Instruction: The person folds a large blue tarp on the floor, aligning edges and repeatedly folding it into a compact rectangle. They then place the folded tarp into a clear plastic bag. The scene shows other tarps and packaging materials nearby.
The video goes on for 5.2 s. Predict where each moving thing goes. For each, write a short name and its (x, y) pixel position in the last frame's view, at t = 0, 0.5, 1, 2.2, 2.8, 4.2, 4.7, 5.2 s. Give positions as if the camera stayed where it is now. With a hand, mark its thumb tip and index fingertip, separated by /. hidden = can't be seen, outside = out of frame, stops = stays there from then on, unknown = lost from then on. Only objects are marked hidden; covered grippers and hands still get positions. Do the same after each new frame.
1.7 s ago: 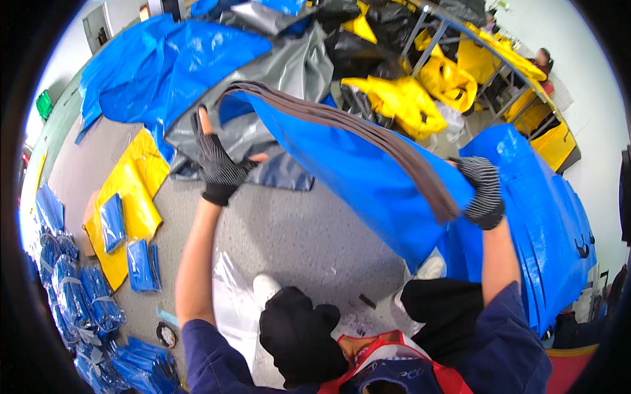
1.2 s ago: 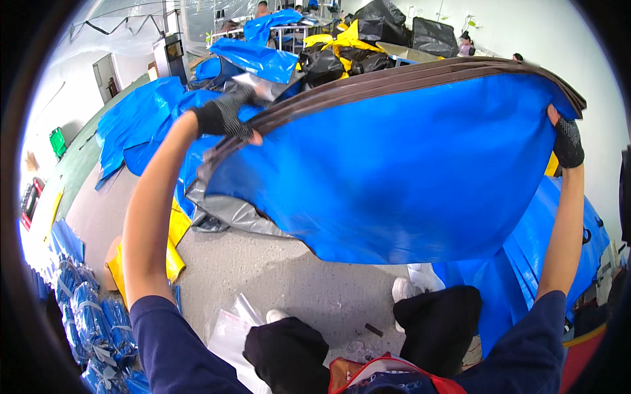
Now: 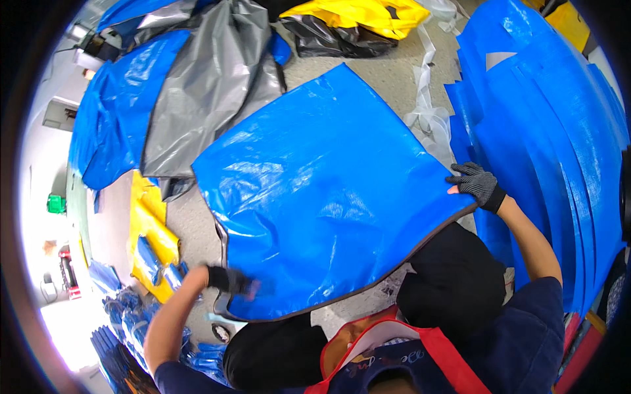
blue tarp with brown trim: (325, 197) (346, 160) (323, 167) (332, 153) (321, 172) (332, 165) (341, 197) (345, 173)
left hand: (254, 289)/(269, 272) (368, 206)/(378, 190) (249, 219)/(253, 207) (244, 237)/(240, 233) (239, 245)/(233, 242) (346, 185)/(351, 167) (358, 181)/(362, 164) (404, 173)/(412, 162)
right hand: (460, 199)/(450, 194) (393, 99)/(401, 97) (407, 107)/(413, 109) (432, 130)/(437, 118) (426, 150)/(432, 152) (357, 151)/(361, 147) (405, 183)/(397, 163) (413, 163)/(415, 159)

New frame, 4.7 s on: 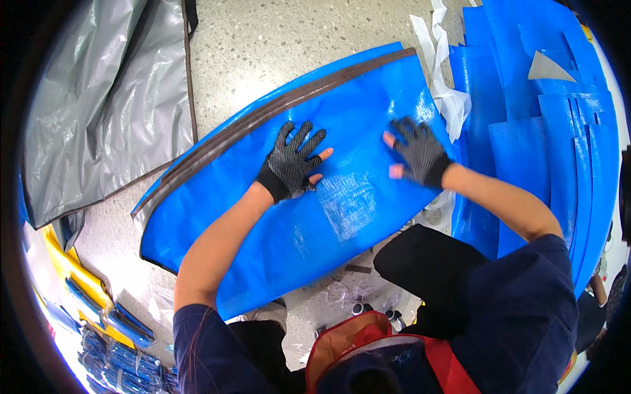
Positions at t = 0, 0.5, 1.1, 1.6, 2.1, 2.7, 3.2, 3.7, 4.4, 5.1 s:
blue tarp with brown trim: (296, 202) (301, 166) (286, 179) (291, 180) (290, 166) (306, 157) (298, 164) (296, 143) (297, 166) (220, 235)
left hand: (322, 177)/(329, 150) (389, 165)/(400, 147) (192, 298)/(188, 279) (191, 282)/(193, 276) (193, 241)/(166, 231) (266, 189)/(233, 166) (267, 171)/(234, 150) (208, 231)/(222, 212) (296, 175)/(267, 148) (152, 275)/(179, 258)
right hand: (392, 181)/(380, 148) (420, 169)/(418, 157) (376, 94)/(380, 86) (386, 86)/(391, 77) (375, 71)/(378, 65) (384, 86)/(384, 58) (325, 133)/(306, 88) (353, 178)/(321, 176) (362, 156)/(359, 146) (266, 244)/(241, 244)

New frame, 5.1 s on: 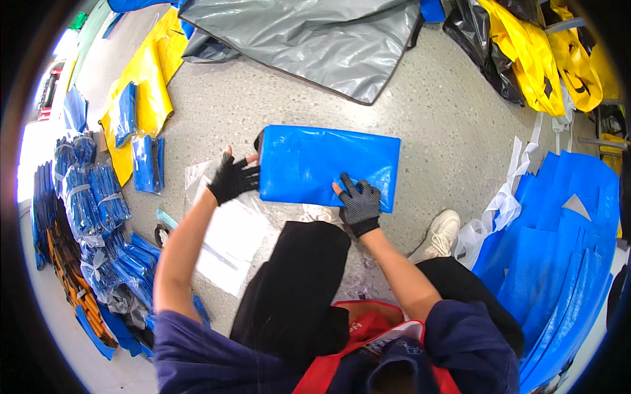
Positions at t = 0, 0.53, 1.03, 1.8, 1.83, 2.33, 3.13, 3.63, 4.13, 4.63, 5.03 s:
blue tarp with brown trim: (328, 165) (311, 171) (315, 168) (324, 167) (321, 166) (390, 178) (377, 120) (367, 95) (387, 86) (401, 79) (387, 148)
left hand: (243, 145)/(267, 157) (263, 168)/(248, 167) (269, 156)/(257, 160) (291, 155)/(270, 141) (285, 153)/(260, 145) (281, 170)/(264, 172) (245, 114)/(246, 92) (222, 131)/(215, 131) (305, 100)/(300, 69) (327, 87)/(343, 45) (316, 255)/(322, 241)
right hand: (351, 196)/(338, 182) (348, 167)/(347, 140) (338, 189)/(349, 153) (346, 190)/(360, 151) (345, 183)/(364, 144) (478, 126)/(464, 128) (471, 117)/(468, 107) (437, 122)/(440, 90) (457, 68)/(485, 51) (501, 174)/(494, 165) (515, 246)/(507, 240)

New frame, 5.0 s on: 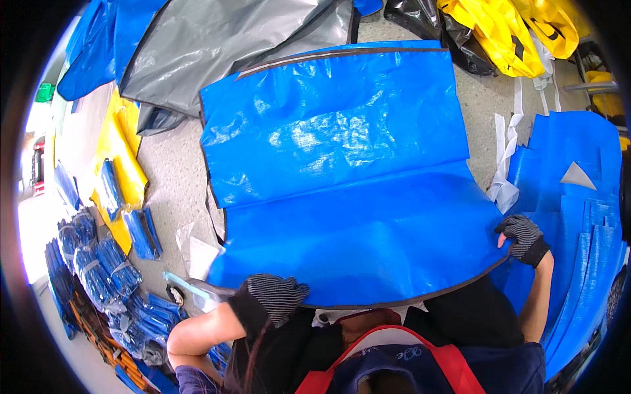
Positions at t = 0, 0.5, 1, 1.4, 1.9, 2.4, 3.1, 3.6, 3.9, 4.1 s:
blue tarp with brown trim: (345, 182) (335, 194) (337, 183) (338, 141) (329, 128) (338, 124) (328, 124) (326, 128) (344, 153) (361, 165)
left hand: (293, 304)/(297, 290) (306, 312)/(309, 300) (267, 284)/(272, 271) (239, 225)/(239, 212) (237, 180)/(239, 170) (259, 92)/(257, 78) (279, 157)/(273, 131) (296, 202)/(299, 178) (307, 219)/(307, 200) (380, 178)/(367, 150)
right hand: (513, 247)/(503, 244) (507, 246)/(496, 244) (515, 215)/(510, 208) (517, 174)/(518, 166) (498, 149)/(505, 131) (416, 66)/(417, 54) (361, 81)/(345, 51) (450, 135)/(475, 129) (483, 172)/(479, 159) (489, 224)/(490, 200)

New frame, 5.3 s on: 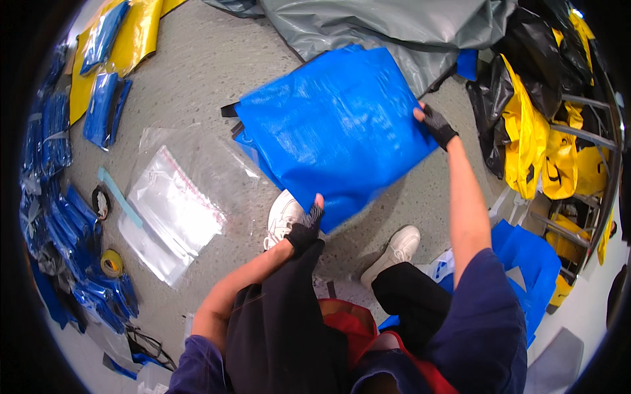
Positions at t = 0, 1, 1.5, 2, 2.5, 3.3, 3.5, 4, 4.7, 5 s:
blue tarp with brown trim: (333, 133) (323, 131) (330, 136) (452, 207) (374, 183) (366, 178) (365, 176) (354, 170) (366, 177) (360, 172)
left hand: (319, 198)/(320, 196) (330, 188)/(323, 153) (295, 109)/(276, 97) (449, 169)/(442, 131) (366, 206)/(381, 187) (311, 170)/(319, 169) (303, 169)/(328, 173) (301, 209)/(293, 214) (338, 208)/(338, 176) (332, 204)/(334, 170)
right hand: (412, 111)/(420, 99) (383, 114)/(399, 96) (357, 137)/(362, 112) (469, 236)/(466, 214) (379, 241)/(375, 235) (378, 156)/(374, 144) (365, 159)/(363, 147) (361, 142)/(366, 133) (382, 160)/(384, 139) (389, 148)/(414, 133)

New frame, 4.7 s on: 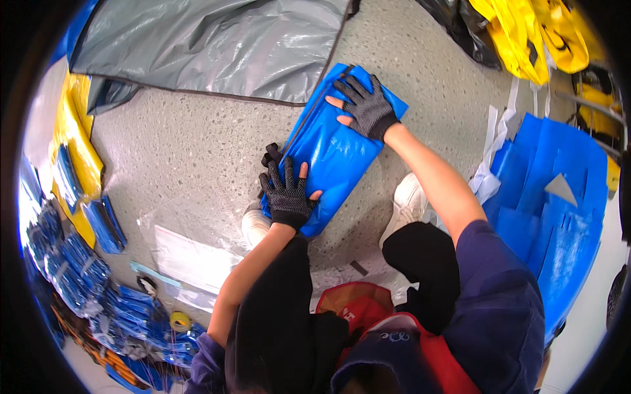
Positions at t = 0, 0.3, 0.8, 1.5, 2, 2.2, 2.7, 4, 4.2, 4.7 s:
blue tarp with brown trim: (330, 148) (323, 145) (323, 146) (330, 144) (339, 147) (333, 143) (324, 137) (330, 166) (328, 168) (344, 164)
left hand: (320, 193)/(302, 163) (312, 192)/(293, 160) (326, 185)/(317, 155) (308, 171)/(288, 144) (363, 197)/(368, 182) (309, 184)/(315, 156) (269, 192)/(256, 185) (246, 184)/(264, 174) (273, 196)/(270, 198) (296, 239)/(300, 227)
right hand: (339, 121)/(327, 98) (341, 103)/(365, 67) (352, 83)/(384, 74) (383, 111)/(402, 100) (395, 144)/(391, 128) (427, 150)/(438, 129) (313, 213)/(318, 163) (331, 134)/(343, 121) (331, 135)/(342, 121) (402, 188)/(392, 182)

